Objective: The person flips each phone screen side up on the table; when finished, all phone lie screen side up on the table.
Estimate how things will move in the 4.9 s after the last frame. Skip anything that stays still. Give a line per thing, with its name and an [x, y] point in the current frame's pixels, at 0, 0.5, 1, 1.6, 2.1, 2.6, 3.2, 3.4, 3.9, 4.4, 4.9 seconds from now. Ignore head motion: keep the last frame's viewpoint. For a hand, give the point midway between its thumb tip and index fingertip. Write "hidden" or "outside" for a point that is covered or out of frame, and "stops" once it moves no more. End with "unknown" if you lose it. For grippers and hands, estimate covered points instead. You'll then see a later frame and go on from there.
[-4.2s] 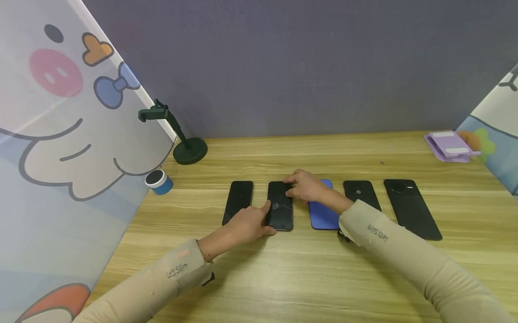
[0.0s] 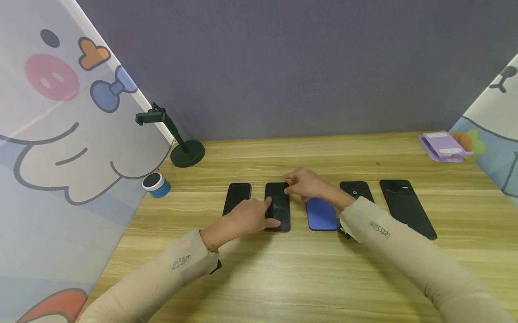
left hand: [276, 214] [308, 210] [318, 217] stops
right hand: [285, 184] [318, 180] [319, 184] [320, 185] [320, 184] [321, 183] [322, 183] stops

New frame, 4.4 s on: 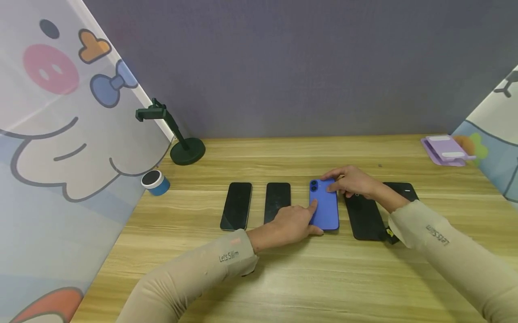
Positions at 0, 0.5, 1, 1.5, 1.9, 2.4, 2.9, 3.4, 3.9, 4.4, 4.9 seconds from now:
blue phone: [324, 205] [324, 205] [324, 205] [325, 202] [325, 202] [325, 203] [326, 202] [326, 200] [325, 197] [321, 195] [318, 195]
left hand: [322, 218] [323, 219] [323, 219] [338, 218] [344, 220] [345, 219] [346, 219] [341, 215] [330, 206] [317, 199] [310, 195]
right hand: [327, 185] [328, 186] [329, 186] [328, 186] [328, 186] [328, 187] [329, 187] [330, 185] [329, 176] [328, 171] [334, 178]

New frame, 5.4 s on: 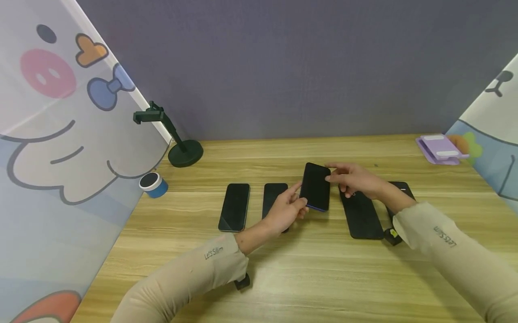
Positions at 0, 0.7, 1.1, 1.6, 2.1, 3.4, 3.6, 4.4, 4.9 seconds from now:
blue phone: [316, 187] [318, 186] [318, 190] [319, 192] [317, 198] [314, 207] stops
left hand: [306, 191] [310, 192] [312, 197] [312, 199] [311, 206] [310, 220] [311, 218] [312, 222] [311, 222]
right hand: [328, 171] [326, 167] [326, 172] [327, 174] [324, 182] [318, 191] stops

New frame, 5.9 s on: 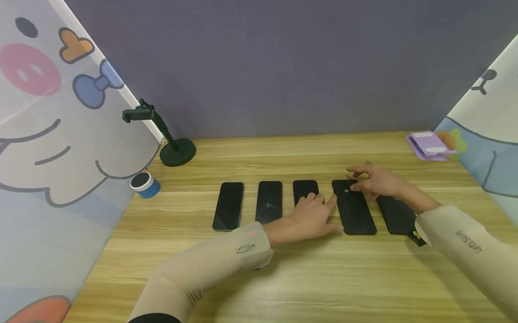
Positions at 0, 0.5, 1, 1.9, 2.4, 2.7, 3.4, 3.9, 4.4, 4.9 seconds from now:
black phone with small ring mark: [354, 206] [354, 206] [354, 206] [356, 205] [354, 203] [353, 204] [353, 201] [352, 200] [352, 199] [350, 191]
left hand: [344, 215] [352, 221] [354, 221] [356, 221] [353, 220] [352, 221] [370, 222] [378, 219] [378, 220] [363, 210]

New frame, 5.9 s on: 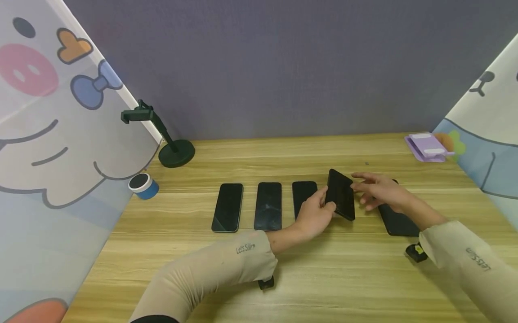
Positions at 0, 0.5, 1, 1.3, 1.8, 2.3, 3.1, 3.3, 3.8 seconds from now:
black phone with small ring mark: [342, 194] [344, 190] [350, 195] [349, 200] [349, 204] stops
left hand: [334, 195] [337, 193] [345, 202] [344, 207] [344, 212] [344, 214] [347, 219] [348, 226] [348, 225]
right hand: [356, 180] [359, 175] [361, 176] [357, 184] [355, 186] [354, 188] stops

